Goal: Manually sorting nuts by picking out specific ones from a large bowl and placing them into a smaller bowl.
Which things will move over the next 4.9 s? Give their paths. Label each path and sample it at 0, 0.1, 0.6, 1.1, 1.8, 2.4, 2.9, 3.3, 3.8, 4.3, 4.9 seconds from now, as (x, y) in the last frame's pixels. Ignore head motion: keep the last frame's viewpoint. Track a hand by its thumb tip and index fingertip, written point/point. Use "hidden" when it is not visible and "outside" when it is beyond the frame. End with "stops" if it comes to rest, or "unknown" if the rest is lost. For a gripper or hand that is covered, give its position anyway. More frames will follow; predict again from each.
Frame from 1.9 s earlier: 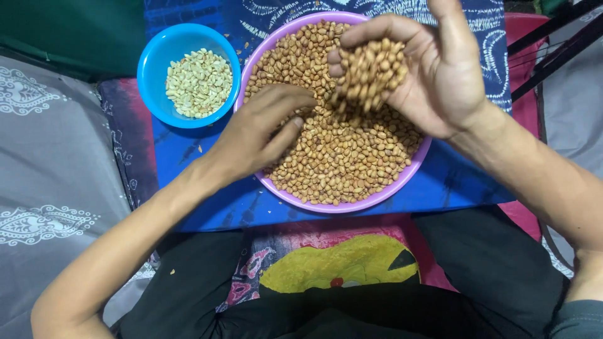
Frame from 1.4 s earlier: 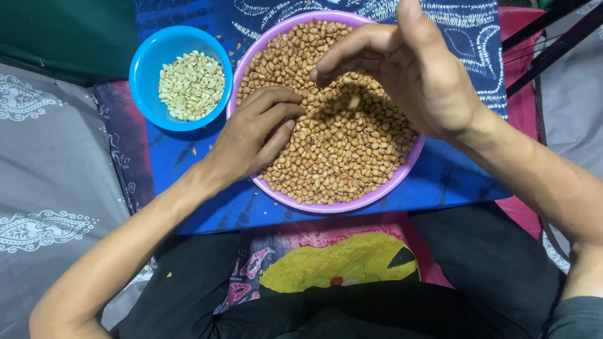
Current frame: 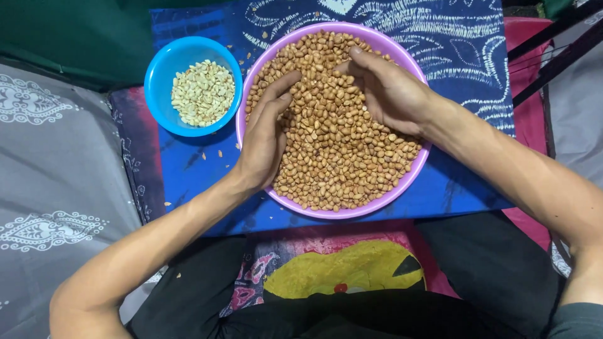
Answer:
handful of brown peanuts: (325, 96) (326, 94) (333, 81) hidden hidden hidden hidden hidden hidden hidden hidden
handful of brown peanuts: hidden hidden hidden hidden hidden (329, 124) (330, 110) hidden hidden hidden hidden
left hand: (287, 101)/(300, 75) (286, 100)/(304, 74) (283, 90)/(310, 55) (282, 97)/(315, 72) (239, 179)/(262, 138) (295, 109)/(292, 107) (288, 98)/(312, 98) (278, 87)/(315, 74) (231, 222)/(243, 187) (235, 216)/(245, 208) (260, 160)/(270, 126)
right hand: (360, 49)/(337, 78) (361, 48)/(332, 74) (388, 13)/(327, 49) (388, 42)/(336, 78) (460, 109)/(401, 96) (369, 66)/(350, 79) (375, 52)/(337, 80) (396, 43)/(346, 65) (395, 77)/(364, 78) (386, 91)/(363, 84) (382, 82)/(368, 75)

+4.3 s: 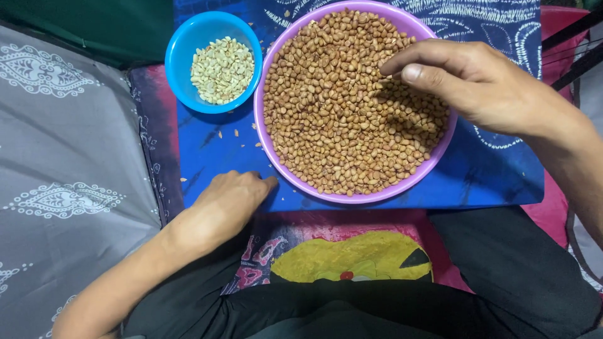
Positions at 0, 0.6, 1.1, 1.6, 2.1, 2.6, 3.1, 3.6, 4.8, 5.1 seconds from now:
handful of brown peanuts: hidden hidden hidden (347, 74) (350, 76) (350, 77) (350, 75) (352, 74) (344, 86) (342, 86)
left hand: (251, 199)/(261, 192) (280, 139)/(292, 105) (334, 84)/(317, 40) (342, 106)/(338, 48) (319, 70)/(329, 43) (321, 98)/(327, 41) (322, 103)/(328, 42) (330, 104)/(333, 51) (307, 67)/(334, 52) (293, 53)/(335, 51)
right hand: (413, 74)/(389, 68) (408, 67)/(394, 59) (383, 50)/(378, 44) (385, 32)/(357, 63) (401, 26)/(361, 55) (401, 28)/(353, 61) (411, 22)/(353, 60) (430, 16)/(358, 52) (431, 25)/(364, 52) (428, 23)/(369, 51)

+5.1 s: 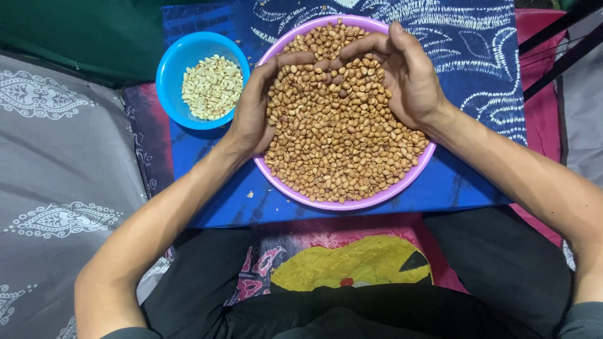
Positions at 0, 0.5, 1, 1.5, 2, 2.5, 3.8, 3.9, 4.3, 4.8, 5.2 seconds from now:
handful of brown peanuts: (322, 90) (322, 92) (321, 91) (315, 91) (311, 94) (302, 88) (289, 105) (287, 104) (288, 102) (287, 101) (294, 96)
left hand: (273, 62)/(315, 57) (280, 80)/(314, 50) (300, 103)/(313, 53) (312, 114)/(316, 50) (297, 76)/(320, 56) (303, 117)/(316, 54) (288, 85)/(316, 58) (286, 82)/(315, 58) (285, 83)/(318, 56) (274, 68)/(322, 52) (269, 68)/(323, 52)
right hand: (399, 26)/(346, 56) (399, 28)/(346, 55) (397, 28)/(345, 56) (399, 28)/(346, 59) (396, 27)/(344, 59) (397, 29)/(348, 59) (309, 115)/(312, 111) (314, 112)/(317, 107) (310, 109)/(307, 107) (306, 104)/(309, 102) (355, 88)/(358, 76)

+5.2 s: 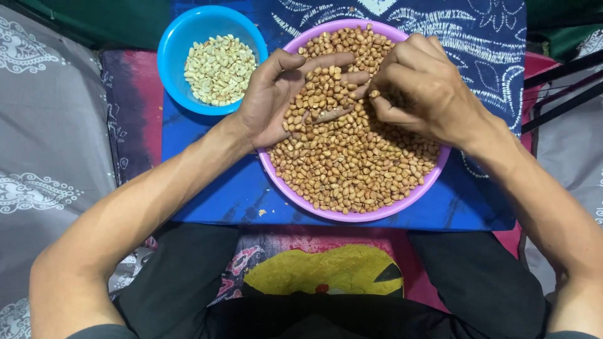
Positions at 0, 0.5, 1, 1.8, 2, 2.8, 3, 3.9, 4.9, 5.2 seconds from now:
handful of brown peanuts: (316, 96) (319, 93) (296, 103) (312, 95) (315, 98) (316, 98) (316, 96) (310, 92) hidden hidden
left hand: (298, 62)/(351, 57) (294, 57)/(349, 56) (286, 44)/(316, 52) (292, 59)/(341, 60) (293, 64)/(340, 61) (294, 64)/(341, 62) (290, 60)/(339, 59) (285, 46)/(347, 52) (367, 160)/(351, 148) (315, 164)/(334, 124)
right hand: (373, 99)/(379, 88) (385, 90)/(387, 81) (284, 67)/(285, 57) (390, 97)/(389, 92) (377, 116)/(375, 111) (381, 100)/(380, 97) (385, 97)/(381, 89) (319, 108)/(324, 108) (247, 34)/(232, 31) (322, 46)/(324, 38)

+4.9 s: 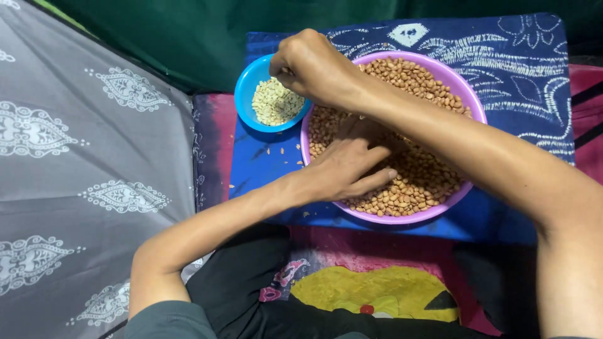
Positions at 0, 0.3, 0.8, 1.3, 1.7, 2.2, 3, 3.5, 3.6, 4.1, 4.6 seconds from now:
left hand: (390, 175)/(377, 165) (342, 178)/(359, 143) (361, 170)/(359, 116) (352, 147)/(359, 118) (349, 143)/(356, 124) (346, 141)/(355, 125) (342, 125)/(351, 110) (339, 128)/(350, 110) (343, 128)/(352, 110) (373, 146)/(368, 94) (350, 120)/(357, 86)
right hand: (288, 76)/(277, 74) (346, 81)/(348, 75) (364, 175)/(381, 99) (381, 153)/(379, 103) (382, 146)/(381, 106) (383, 140)/(383, 109) (370, 116)/(368, 109) (420, 103)/(413, 91) (411, 108)/(405, 95) (394, 80)/(382, 95) (419, 85)/(396, 86)

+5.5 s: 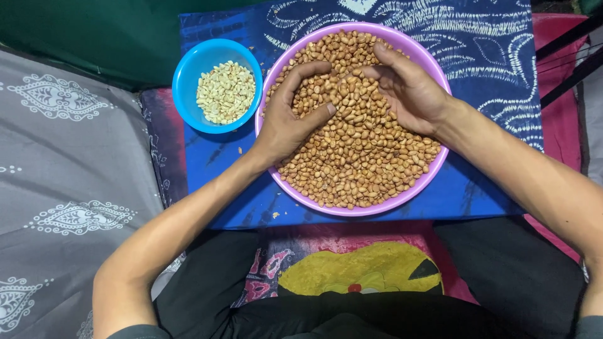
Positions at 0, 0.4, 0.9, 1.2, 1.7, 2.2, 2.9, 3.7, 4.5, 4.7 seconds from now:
left hand: (329, 113)/(327, 70) (334, 113)/(328, 69) (342, 114)/(338, 91) (345, 113)/(337, 101) (349, 108)/(343, 102) (349, 108)/(346, 101) (243, 74)/(240, 71) (362, 167)/(380, 137) (320, 109)/(323, 93) (319, 111)/(325, 96)
right hand: (381, 49)/(367, 61) (379, 54)/(368, 62) (380, 52)/(361, 58) (380, 53)/(371, 63) (380, 54)/(369, 65) (379, 54)/(371, 72) (375, 57)/(350, 80) (380, 55)/(357, 57) (379, 49)/(339, 67) (390, 37)/(341, 59)

